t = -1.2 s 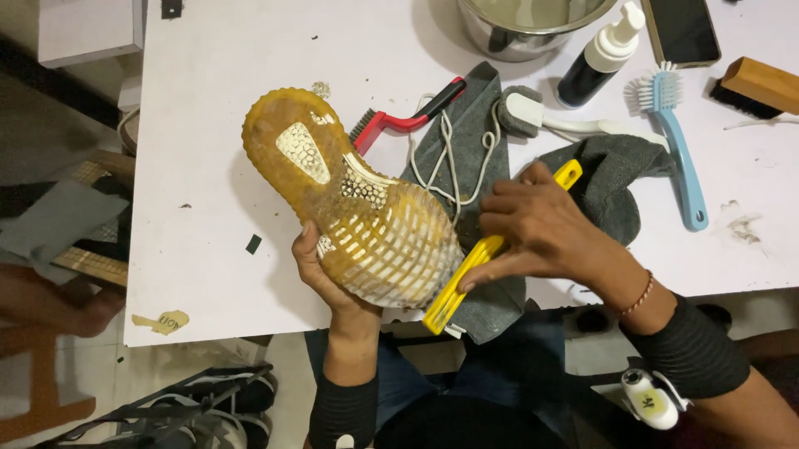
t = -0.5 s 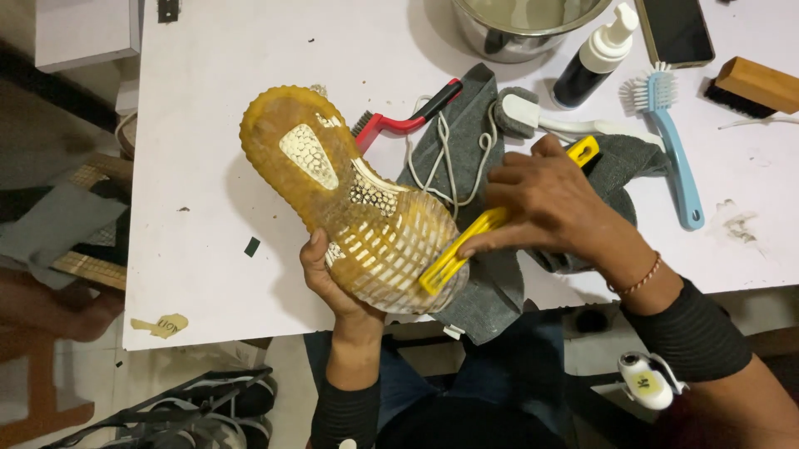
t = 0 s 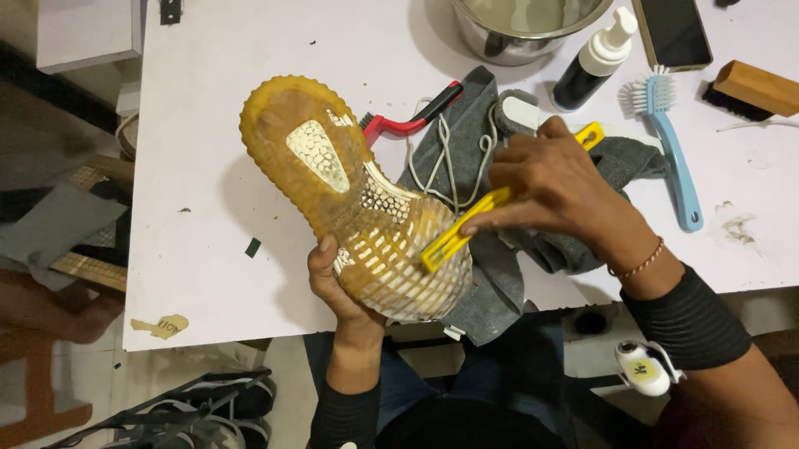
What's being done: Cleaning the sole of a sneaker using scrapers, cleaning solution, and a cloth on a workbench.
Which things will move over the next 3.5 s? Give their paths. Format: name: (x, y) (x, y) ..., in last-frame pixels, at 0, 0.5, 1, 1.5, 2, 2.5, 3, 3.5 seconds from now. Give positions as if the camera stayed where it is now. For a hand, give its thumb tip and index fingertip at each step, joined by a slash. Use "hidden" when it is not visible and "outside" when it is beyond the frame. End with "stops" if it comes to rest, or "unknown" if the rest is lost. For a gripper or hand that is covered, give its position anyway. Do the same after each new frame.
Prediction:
sneaker with amber rubber sole: (356, 206) (370, 206) (377, 205) (397, 207) (402, 211) (403, 211) (360, 215) (350, 223)
yellow scrub brush: (512, 193) (512, 184) (523, 174) (524, 187) (527, 201) (517, 213) (545, 149) (483, 121)
left hand: (329, 240)/(348, 195) (349, 244)/(363, 208) (357, 246)/(369, 201) (374, 245)/(399, 197) (379, 251)/(407, 200) (382, 252)/(409, 201) (324, 246)/(349, 205) (309, 243)/(332, 208)
right hand: (476, 241)/(508, 204) (476, 234)/(518, 202) (482, 220)/(527, 189) (488, 242)/(535, 206) (487, 260)/(529, 223) (474, 271)/(512, 232) (494, 154)/(536, 158) (457, 119)/(479, 122)

